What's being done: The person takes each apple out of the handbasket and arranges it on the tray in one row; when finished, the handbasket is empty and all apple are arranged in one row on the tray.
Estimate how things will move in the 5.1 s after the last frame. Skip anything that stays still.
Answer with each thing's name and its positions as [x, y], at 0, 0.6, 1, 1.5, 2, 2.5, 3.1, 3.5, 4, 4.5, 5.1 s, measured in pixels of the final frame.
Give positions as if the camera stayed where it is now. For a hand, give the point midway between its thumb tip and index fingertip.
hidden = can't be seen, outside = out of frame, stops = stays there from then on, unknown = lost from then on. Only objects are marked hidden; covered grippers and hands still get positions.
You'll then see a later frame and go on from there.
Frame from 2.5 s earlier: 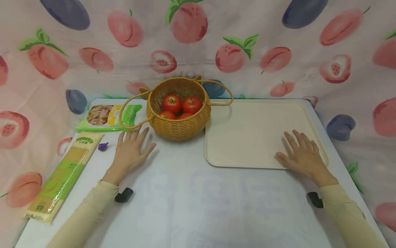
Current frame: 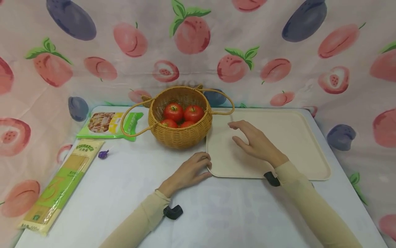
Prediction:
right hand: [232, 133] [215, 122] [202, 120] [191, 119] [186, 122] [185, 126] [183, 128] [183, 131] [183, 130] [180, 126] [180, 122]

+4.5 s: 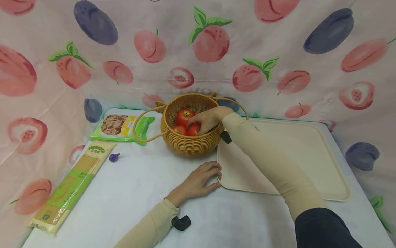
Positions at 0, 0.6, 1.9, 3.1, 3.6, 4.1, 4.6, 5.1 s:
red apple: [194, 130] [195, 128] [199, 122] [206, 114] [215, 110] [226, 112] [235, 120] [241, 128]
right hand: [193, 133] [193, 129] [196, 121] [201, 110] [210, 105] [222, 108] [231, 114] [236, 122]

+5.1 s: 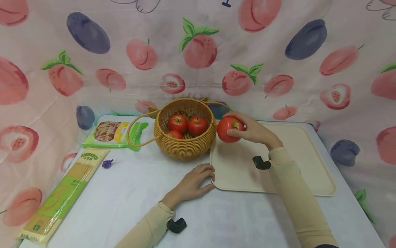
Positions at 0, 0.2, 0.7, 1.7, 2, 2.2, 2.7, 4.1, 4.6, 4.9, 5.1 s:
red apple: [230, 130] [232, 133] [234, 140] [232, 150] stops
right hand: [226, 124] [228, 128] [230, 135] [228, 145] [228, 146] [228, 146] [230, 140] [221, 123] [208, 122] [203, 122] [197, 122]

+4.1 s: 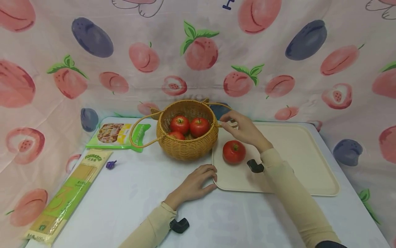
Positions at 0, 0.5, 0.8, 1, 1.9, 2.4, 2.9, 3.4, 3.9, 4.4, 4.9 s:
right hand: [222, 124] [210, 123] [204, 122] [199, 123] [195, 126] [194, 126] [194, 130] [194, 134] [190, 132] [189, 131] [188, 125]

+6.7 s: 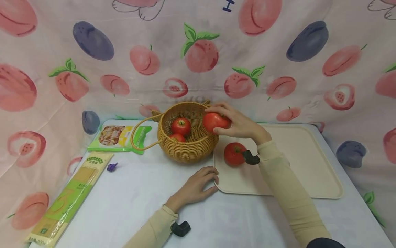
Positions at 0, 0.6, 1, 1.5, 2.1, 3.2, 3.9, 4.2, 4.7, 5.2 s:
red apple: [217, 122] [231, 127] [243, 131] [250, 138] [259, 146] [258, 152] stops
right hand: [211, 122] [225, 127] [237, 130] [244, 138] [253, 144] [252, 149] [248, 135] [242, 130] [229, 127] [213, 127]

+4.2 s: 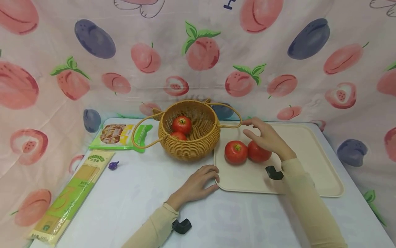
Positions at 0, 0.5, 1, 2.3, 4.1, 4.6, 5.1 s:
right hand: [243, 129] [230, 126] [214, 126] [185, 134] [174, 139] unknown

